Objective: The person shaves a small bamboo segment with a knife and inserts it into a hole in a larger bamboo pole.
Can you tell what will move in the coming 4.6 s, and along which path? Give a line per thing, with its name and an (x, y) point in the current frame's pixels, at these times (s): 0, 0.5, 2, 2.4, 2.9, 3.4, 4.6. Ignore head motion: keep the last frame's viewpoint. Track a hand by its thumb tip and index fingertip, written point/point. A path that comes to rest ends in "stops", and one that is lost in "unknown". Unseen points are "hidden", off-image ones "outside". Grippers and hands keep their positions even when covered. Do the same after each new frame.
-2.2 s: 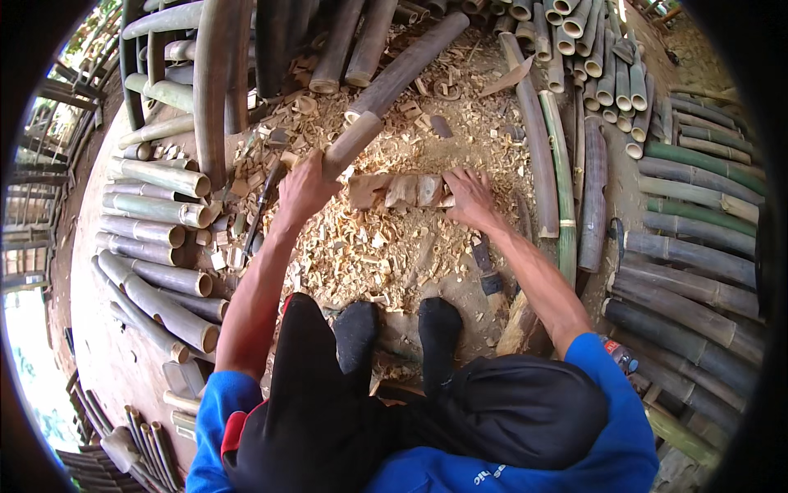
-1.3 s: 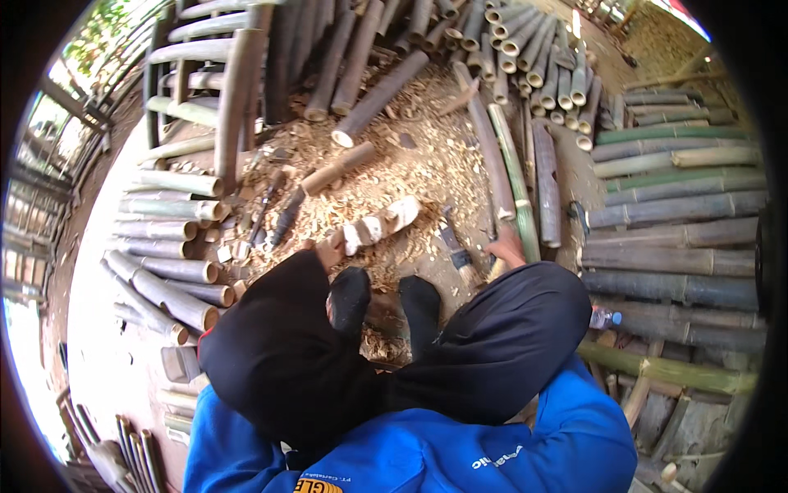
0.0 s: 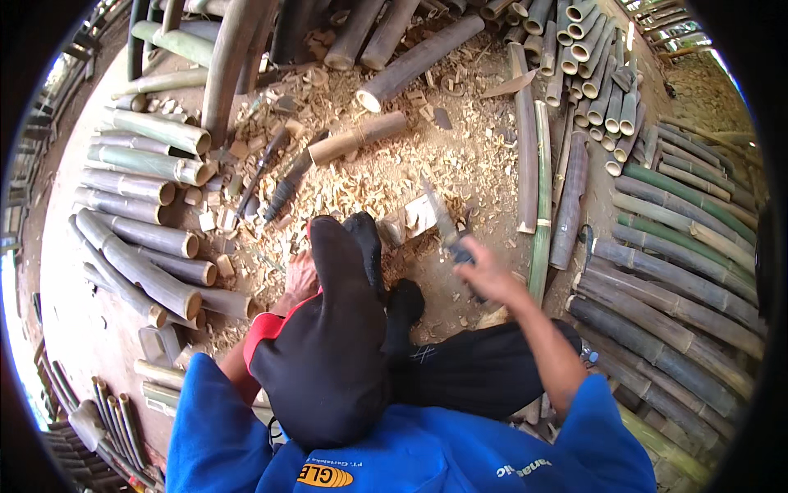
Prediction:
short tan bamboo segment: (358, 138) (358, 138) (369, 188) (372, 192) (376, 190) stops
long knife with black wrapped handle: (449, 232) (552, 260) (439, 211) (435, 207) (448, 193) (467, 205) (453, 197)
notched wooden chopping block: (396, 228) (410, 219) stops
left hand: (313, 351)/(303, 331) (313, 351)/(304, 332) (369, 154)/(361, 148) (390, 162)/(378, 154) (383, 163)/(374, 155) (391, 167)/(385, 155) (388, 164)/(377, 160)
right hand: (459, 264)/(457, 246) (541, 275)/(552, 264) (438, 228)/(450, 219) (433, 221)/(445, 219) (437, 220)/(449, 221) (446, 216)/(457, 213) (438, 218)/(451, 214)

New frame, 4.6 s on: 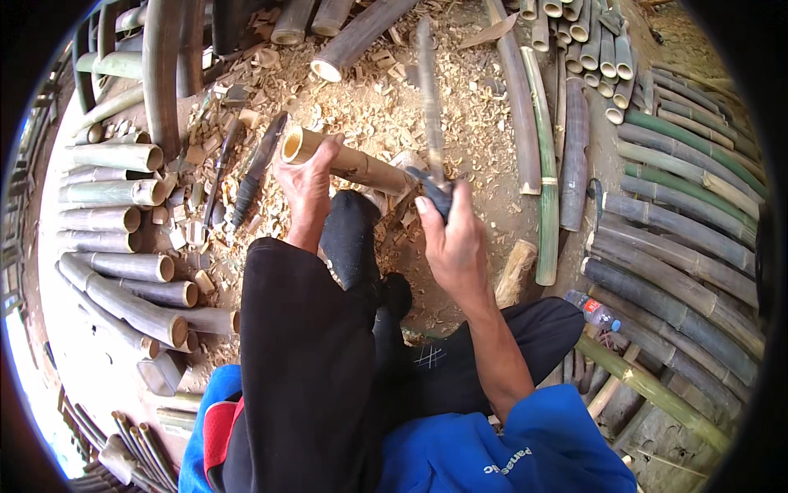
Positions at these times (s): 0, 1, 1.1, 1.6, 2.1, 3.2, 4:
short tan bamboo segment: (346, 163) (367, 167) (354, 171) (361, 170) (356, 158) (368, 181) (365, 189)
long knife with black wrapped handle: (437, 173) (426, 200) (422, 199) (430, 186) (444, 171) (429, 209) (431, 220)
left hand: (339, 138)/(325, 136) (355, 156)/(343, 137) (333, 153)/(325, 140) (353, 151)/(335, 136) (345, 144)/(332, 128) (356, 149)/(313, 130) (349, 196)/(337, 149)
right hand: (418, 205)/(437, 196) (422, 223)/(440, 216) (423, 239)/(439, 233) (429, 217)/(444, 218) (436, 205)/(448, 198) (430, 224)/(447, 220) (431, 238)/(447, 236)

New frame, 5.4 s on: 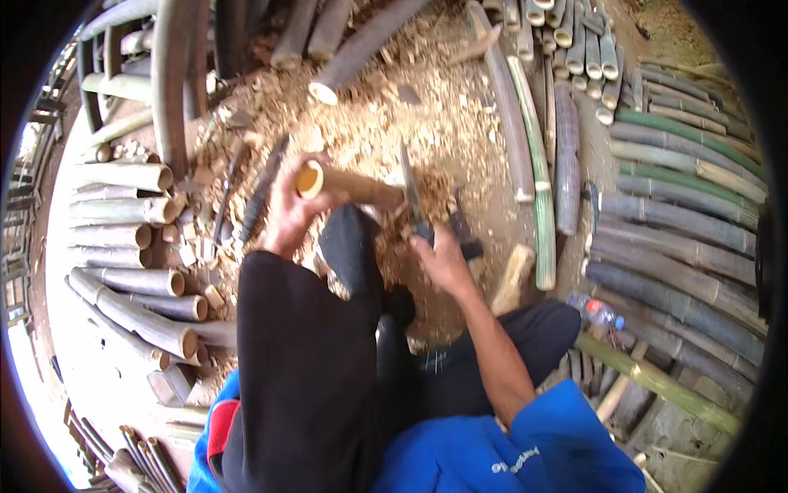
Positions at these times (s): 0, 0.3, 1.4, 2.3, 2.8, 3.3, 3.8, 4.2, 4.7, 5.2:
short tan bamboo segment: (350, 187) (352, 189) (365, 195) (447, 249) (403, 202) (396, 194) (421, 234) (419, 217) (415, 233) (430, 230)
long knife with black wrapped handle: (416, 214) (442, 178) (424, 204) (473, 226) (491, 235) (470, 245) (469, 249) (442, 220) (439, 239) (469, 228)
left hand: (344, 203)/(328, 164) (336, 180)/(315, 163) (342, 227)/(334, 196) (431, 278)/(425, 206) (422, 214)/(367, 164) (396, 193)/(352, 142) (414, 250)/(379, 200) (423, 236)/(402, 233) (413, 248)/(400, 244) (419, 236)/(407, 226)
right hand: (413, 238)/(424, 241) (435, 220)/(450, 214) (425, 229)/(443, 226) (463, 255)/(464, 239) (461, 267)/(464, 256) (455, 282)/(460, 274) (471, 281)/(481, 260) (447, 260)/(459, 239) (447, 256)/(463, 235) (476, 268)/(481, 268)

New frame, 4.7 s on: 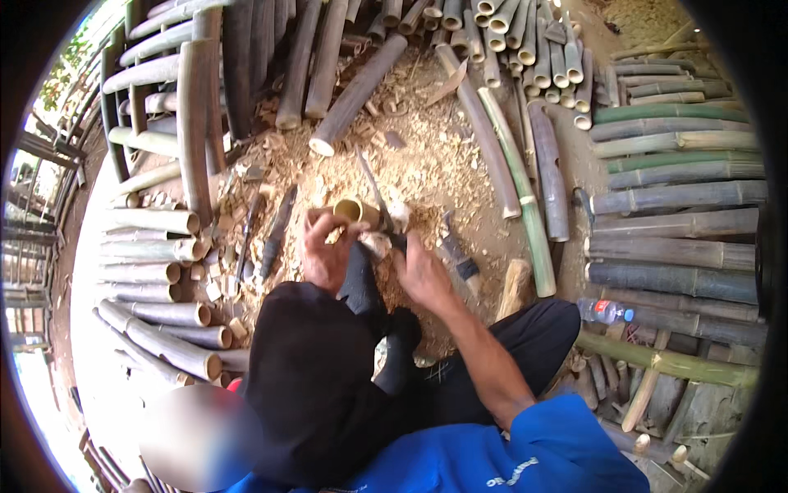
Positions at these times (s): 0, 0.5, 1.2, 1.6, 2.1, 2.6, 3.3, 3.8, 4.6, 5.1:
short tan bamboo segment: (359, 214) (368, 209) (365, 200) (353, 211) (358, 205) (365, 219) (373, 203) (355, 205) (356, 217) (343, 209)
long knife with black wrapped handle: (389, 223) (400, 205) (449, 143) (407, 143) (432, 149) (420, 196) (410, 217) (390, 225) (406, 179) (388, 163)
left hand: (361, 226)/(349, 223) (361, 215)/(351, 209) (361, 208)/(351, 203) (346, 219)/(338, 215) (357, 210)/(345, 207) (362, 230)/(351, 225) (375, 218)/(362, 211) (361, 223)/(348, 221) (348, 224)/(338, 219) (339, 213)/(329, 211)
right hand: (396, 234)/(409, 218) (410, 233)/(421, 237) (431, 205)/(443, 185) (405, 205)/(420, 196) (424, 206)/(436, 198) (428, 242)/(439, 222) (415, 238)/(430, 226) (396, 247)/(405, 240) (411, 231)/(420, 219) (394, 213)/(398, 214)

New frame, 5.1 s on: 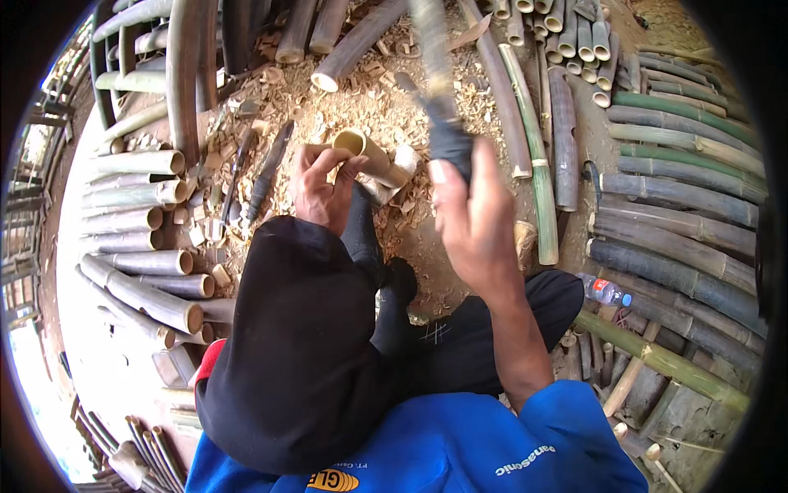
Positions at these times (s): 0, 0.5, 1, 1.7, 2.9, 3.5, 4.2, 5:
short tan bamboo segment: (368, 157) (357, 159) (355, 163) (348, 153) (377, 160) (376, 167) (384, 157) (368, 155)
long knife with black wrapped handle: (442, 105) (460, 102) (494, 100) (409, 186) (409, 174) (420, 164) (429, 160) (412, 150)
left hand: (363, 161)/(351, 157) (352, 161)/(338, 156) (347, 162)/(335, 156) (340, 160)/(330, 157) (374, 180)/(365, 169) (362, 195)/(352, 182) (368, 185)/(359, 173) (361, 183)/(352, 170)
right hand: (442, 164)/(444, 167) (441, 162)/(439, 163) (439, 180)/(451, 169) (420, 203)/(432, 189) (414, 197)/(429, 189) (418, 194)/(432, 186) (415, 186)/(428, 177) (403, 176)/(419, 166)

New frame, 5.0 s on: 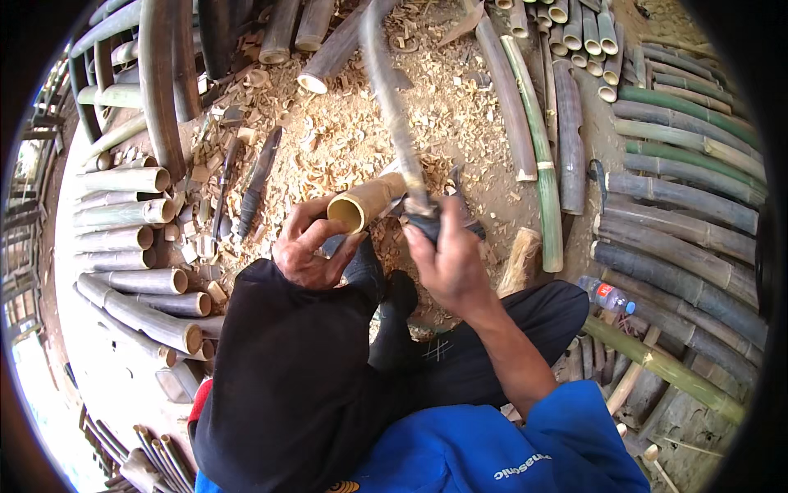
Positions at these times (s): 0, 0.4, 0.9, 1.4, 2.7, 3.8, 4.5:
short tan bamboo segment: (366, 202) (367, 208) (375, 218) (389, 211) (379, 205) (341, 180) (358, 181)
long knife with black wrapped handle: (417, 195) (422, 211) (431, 233) (420, 218) (431, 218) (417, 196) (415, 206)
left hand: (359, 235)/(347, 224) (363, 238)/(352, 228) (364, 249)/(351, 240) (375, 232)/(363, 223) (385, 233)/(358, 222) (318, 160)/(304, 156) (359, 169)/(347, 157)
right hand: (408, 227)/(426, 213) (406, 231)/(424, 216) (432, 249)/(446, 237) (415, 241)/(434, 230) (435, 244)/(451, 240) (416, 222)/(431, 209) (416, 223)/(431, 219)

